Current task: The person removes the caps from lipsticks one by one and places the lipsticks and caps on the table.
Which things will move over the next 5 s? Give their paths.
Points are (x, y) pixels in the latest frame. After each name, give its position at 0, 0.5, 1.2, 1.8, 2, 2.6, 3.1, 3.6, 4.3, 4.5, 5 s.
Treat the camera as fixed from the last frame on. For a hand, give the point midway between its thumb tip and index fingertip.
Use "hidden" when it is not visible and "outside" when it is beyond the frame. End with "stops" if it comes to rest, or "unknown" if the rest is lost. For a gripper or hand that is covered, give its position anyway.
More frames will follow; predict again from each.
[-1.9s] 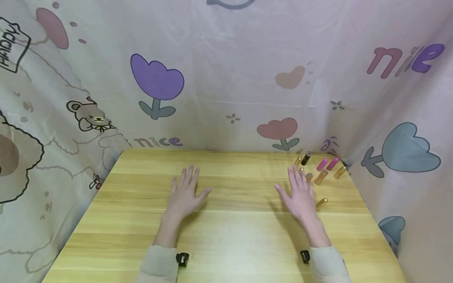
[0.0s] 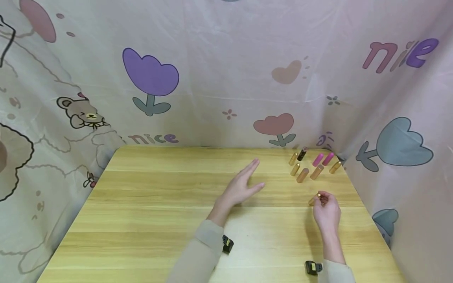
gold lipstick body: (311, 202) (299, 198) (278, 184) (263, 181) (263, 180) (258, 180) (253, 179) (251, 181) (231, 174) (227, 168) (216, 155)
gold lipstick cap: (318, 197) (307, 190) (285, 178) (271, 174) (270, 174) (267, 173) (263, 174) (260, 175) (269, 162) (266, 156) (252, 148)
left hand: (258, 172) (267, 174) (272, 175) (265, 178) (263, 180) (259, 179) (254, 180) (251, 182) (228, 178) (224, 170) (213, 157)
right hand: (317, 197) (306, 189) (282, 179) (269, 174) (268, 174) (265, 172) (261, 173) (258, 174) (269, 161) (264, 156) (248, 147)

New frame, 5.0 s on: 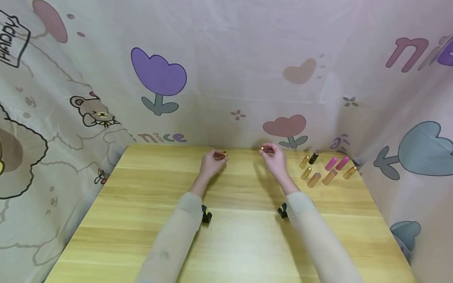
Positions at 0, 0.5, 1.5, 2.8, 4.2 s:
right hand: (257, 149) (253, 150) (255, 147) (318, 172) (315, 177)

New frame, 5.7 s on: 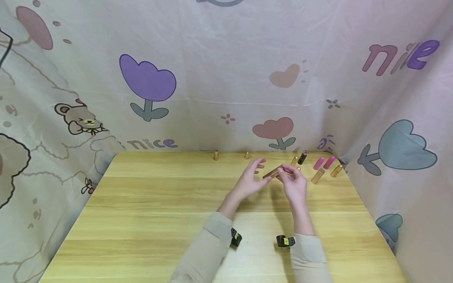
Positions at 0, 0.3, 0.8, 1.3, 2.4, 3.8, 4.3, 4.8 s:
rose-gold lipstick body: (268, 176) (262, 176) (255, 175) (253, 175) (248, 177) (219, 164) (215, 162) (215, 162)
rose-gold lipstick cap: (277, 171) (271, 171) (264, 171) (263, 171) (259, 172) (257, 161) (252, 161) (249, 163)
left hand: (265, 169) (263, 172) (258, 176) (255, 176) (250, 178) (217, 167) (212, 164) (212, 166)
right hand: (277, 168) (271, 168) (266, 168) (263, 168) (263, 169) (255, 160) (249, 159) (244, 162)

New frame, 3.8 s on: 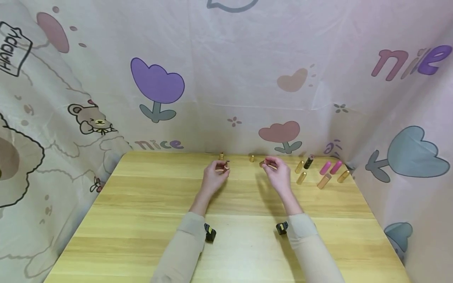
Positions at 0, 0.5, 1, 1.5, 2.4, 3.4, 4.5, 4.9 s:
rose-gold lipstick cap: (263, 164) (257, 164) (254, 166) stops
left hand: (222, 169) (217, 166) (217, 168) (217, 168) (217, 169) (217, 169) (216, 167) (215, 164)
right hand: (260, 162) (254, 162) (250, 165) (249, 166) (262, 157) (301, 166) (301, 173) (299, 173)

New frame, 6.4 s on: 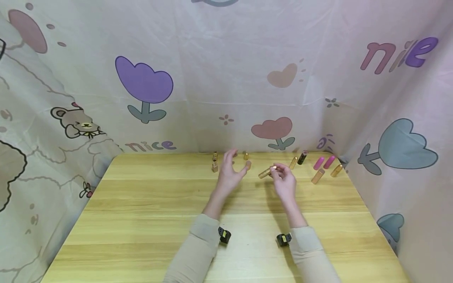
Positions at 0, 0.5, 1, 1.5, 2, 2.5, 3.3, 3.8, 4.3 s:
gold lipstick body: (263, 175) (256, 175) (250, 175) (251, 176) (251, 176) (249, 177) (241, 172) (230, 170) (218, 172)
gold lipstick cap: (272, 169) (265, 169) (260, 169) (261, 169) (261, 170) (260, 171) (272, 165) (264, 164) (257, 167)
left hand: (239, 159) (251, 167) (252, 172) (252, 174) (251, 175) (249, 175) (236, 175) (226, 172) (215, 174)
right hand: (269, 167) (261, 167) (258, 167) (258, 168) (258, 168) (257, 169) (270, 163) (262, 162) (252, 166)

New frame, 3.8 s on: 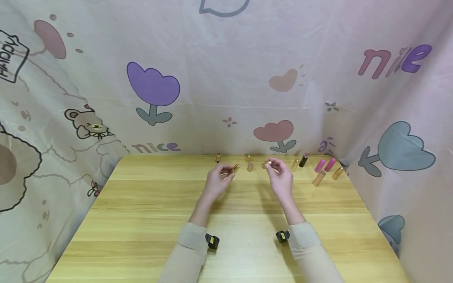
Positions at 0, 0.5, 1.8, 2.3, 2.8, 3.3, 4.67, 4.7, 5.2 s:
gold lipstick body: (233, 170) (221, 172) (216, 177) stops
gold lipstick cap: (266, 164) (259, 168) (251, 178) stops
left hand: (229, 173) (219, 174) (212, 179) stops
right hand: (264, 163) (255, 167) (247, 178) (246, 179) (245, 179) (252, 170) (293, 159) stops

